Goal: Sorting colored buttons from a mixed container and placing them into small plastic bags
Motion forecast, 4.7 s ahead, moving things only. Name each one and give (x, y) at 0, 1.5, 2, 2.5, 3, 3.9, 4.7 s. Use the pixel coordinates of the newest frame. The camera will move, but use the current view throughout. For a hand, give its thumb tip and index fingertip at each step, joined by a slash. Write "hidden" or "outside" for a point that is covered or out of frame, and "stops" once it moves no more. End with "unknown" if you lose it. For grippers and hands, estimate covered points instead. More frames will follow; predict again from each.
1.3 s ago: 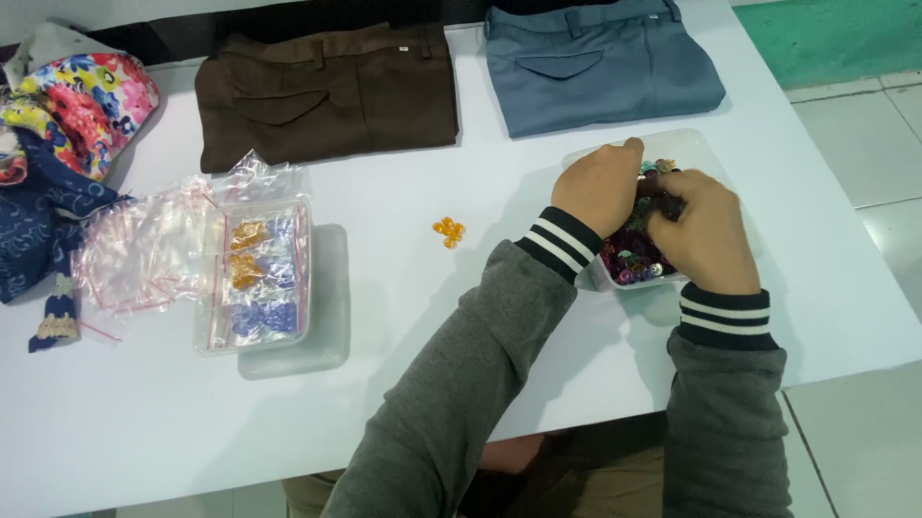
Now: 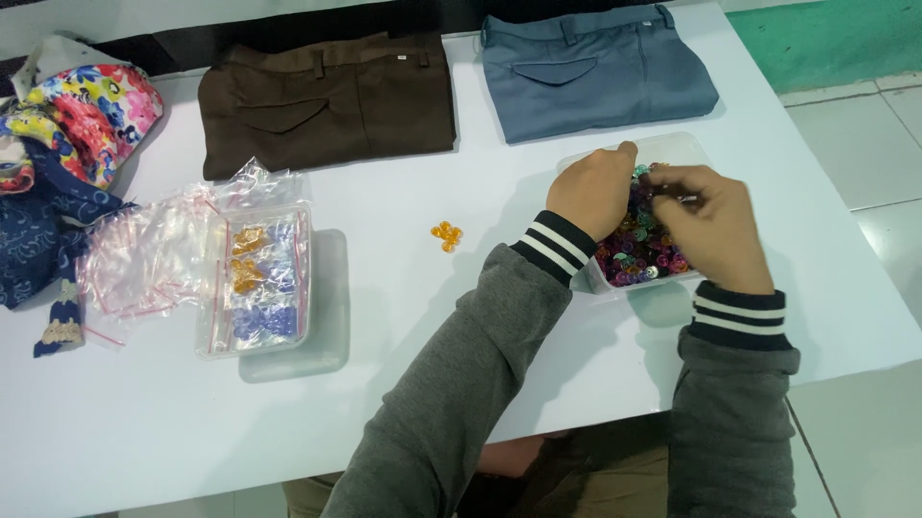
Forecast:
pair of orange buttons: hidden hidden hidden hidden hidden (516, 223) (447, 259)
left hand: (600, 182)/(618, 174) (618, 181)/(620, 168) (618, 177)/(619, 156) (613, 164)/(619, 162) (622, 158)/(630, 150) (514, 229)/(518, 219) (437, 268)/(439, 253)
right hand: (660, 200)/(645, 178) (623, 225)/(626, 208) (664, 197)/(656, 175) (618, 221)/(621, 202) (645, 209)/(636, 198) (627, 206)/(614, 209) (447, 249)/(443, 248)

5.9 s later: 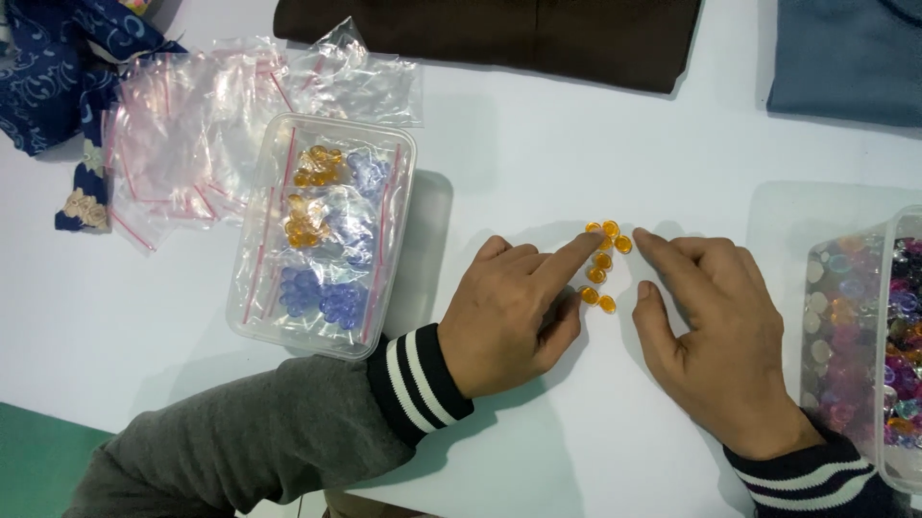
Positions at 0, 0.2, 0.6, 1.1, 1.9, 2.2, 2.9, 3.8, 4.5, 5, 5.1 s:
small clear zip bag: hidden hidden hidden hidden hidden hidden (209, 465) (626, 107) (634, 125) (642, 109) (643, 112)
left hand: (570, 295)/(596, 236) (569, 293)/(602, 244) (575, 290)/(593, 205) (562, 300)/(575, 234) (194, 348)/(172, 293) (154, 289)/(141, 237) (205, 437)/(216, 398) (652, 127)/(636, 145) (646, 156)/(645, 160) (657, 181)/(663, 174) (656, 177)/(664, 178)
right hand: (651, 285)/(641, 233) (654, 285)/(630, 244) (647, 304)/(655, 214) (650, 329)/(703, 245) (181, 470)/(195, 383) (100, 377)/(140, 271) outside/(234, 479) (650, 148)/(639, 129) (672, 157)/(653, 160) (668, 157)/(659, 143) (677, 147)/(663, 136)

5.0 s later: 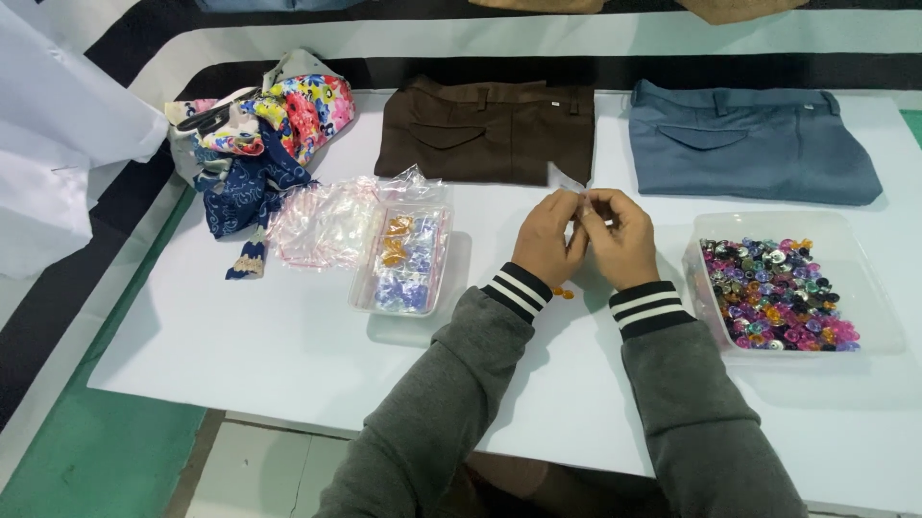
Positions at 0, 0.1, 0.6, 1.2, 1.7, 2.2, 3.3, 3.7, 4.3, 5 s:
small clear zip bag: (568, 186) (568, 186) (580, 189) (580, 220) (571, 210) (549, 189) (594, 223) (589, 222) (548, 197) (552, 193)
left hand: (584, 221)/(585, 215) (582, 217)/(585, 216) (590, 244)/(602, 170) (599, 240)/(595, 188) (590, 219)/(580, 181) (569, 199)/(541, 161) (611, 235)/(601, 193) (609, 235)/(598, 196) (571, 203)/(545, 175) (569, 197)/(548, 168)
right hand: (585, 206)/(580, 201) (587, 200)/(581, 198) (603, 204)/(594, 205) (596, 213)/(591, 215) (617, 207)/(597, 220) (569, 274)/(569, 268) (614, 202)/(617, 193) (602, 202)/(601, 200) (597, 211)/(591, 213) (648, 332)/(670, 289)

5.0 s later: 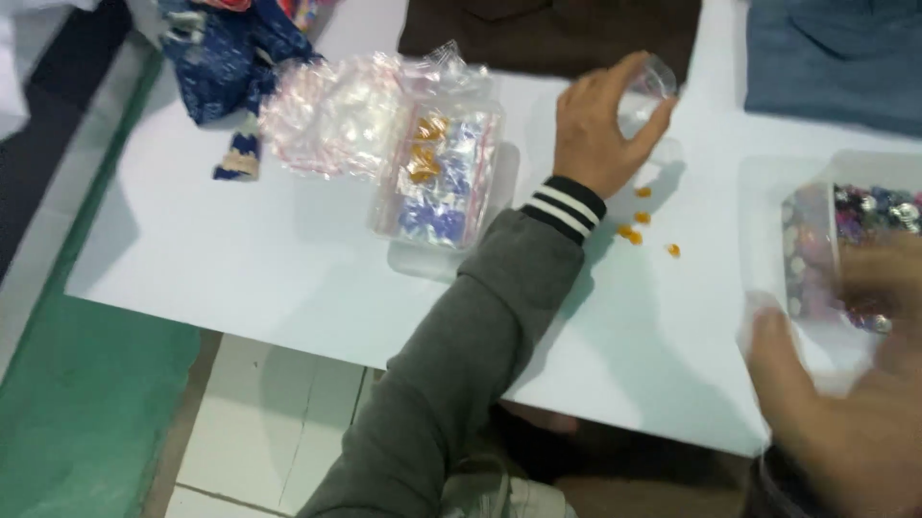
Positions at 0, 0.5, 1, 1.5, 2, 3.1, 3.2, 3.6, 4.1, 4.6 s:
small clear zip bag: (644, 95) (651, 110) (646, 114) (680, 140) (657, 121) (681, 143) (683, 141) (677, 147) (671, 179) (656, 202)
bunch of orange buttons: (635, 224) (635, 224) (686, 173) (751, 108) hidden hidden hidden hidden hidden hidden
left hand: (669, 104)/(646, 56) (677, 117)/(655, 76) (673, 124)/(652, 80) (707, 158)/(700, 95) (688, 130)/(667, 78) (714, 161)/(708, 102) (712, 161)/(706, 102) (698, 167)/(700, 104) (662, 161)/(674, 119) (657, 158)/(654, 143)
right hand: (765, 309)/(817, 259) (677, 225)/(670, 215) (632, 248)/(624, 234) (753, 112)/(763, 92) (650, 215)/(685, 216) (709, 113)/(707, 106) (714, 117)/(710, 107) (690, 140)/(704, 143) (702, 150)/(698, 155) (674, 167)/(672, 172)

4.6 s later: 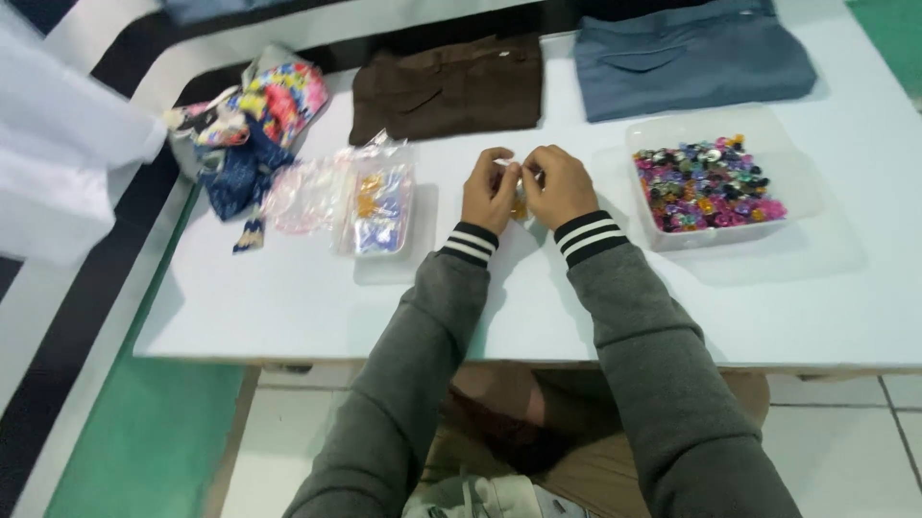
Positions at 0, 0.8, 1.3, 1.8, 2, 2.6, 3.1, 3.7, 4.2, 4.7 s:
small clear zip bag: (517, 191) (511, 194) (458, 214) (371, 232) (368, 240) (373, 242) (365, 244) stops
left hand: (511, 164)/(510, 157) (485, 199)/(484, 182) (427, 225)/(407, 196) (340, 225)/(327, 205) (348, 231)/(340, 205) (354, 243)/(349, 230) (344, 248)/(344, 245) (490, 291)/(490, 243) (608, 214)/(621, 183) (616, 175)/(626, 157)
right hand: (524, 167)/(526, 171) (527, 172)/(530, 177) (481, 208)/(481, 212) (375, 215)/(386, 220) (369, 214)/(378, 206) (360, 259)/(366, 235) (379, 240)/(391, 211) (505, 240)/(501, 225) (674, 205)/(678, 196) (676, 161)/(674, 162)

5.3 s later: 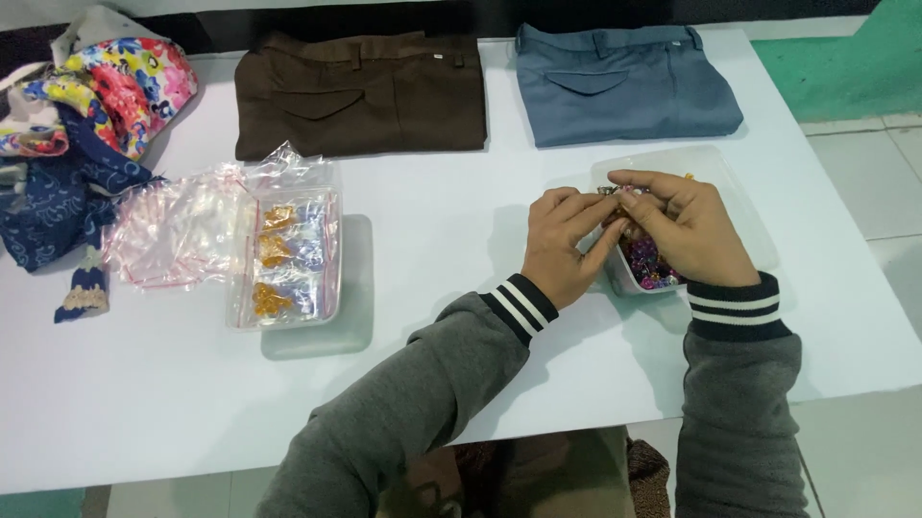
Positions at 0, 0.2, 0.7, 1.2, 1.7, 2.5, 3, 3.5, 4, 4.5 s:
orange button: hidden (616, 211) (609, 209) (636, 199) hidden hidden hidden hidden (448, 231) (497, 245)
left hand: (622, 221)/(623, 203) (616, 218)/(622, 200) (612, 218)/(617, 201) (637, 208)/(640, 195) (656, 195)/(658, 192) (609, 194)/(625, 174) (487, 220)/(496, 206) (447, 234)/(444, 222) (453, 236)/(445, 221) (486, 231)/(485, 206)
right hand: (624, 197)/(607, 177) (626, 190)/(617, 172) (648, 200)/(651, 194) (664, 191)/(663, 183) (660, 205)/(652, 185) (648, 199)/(648, 201) (637, 185)/(641, 189) (469, 232)/(469, 224) (478, 239)/(479, 217) (532, 206)/(539, 194)

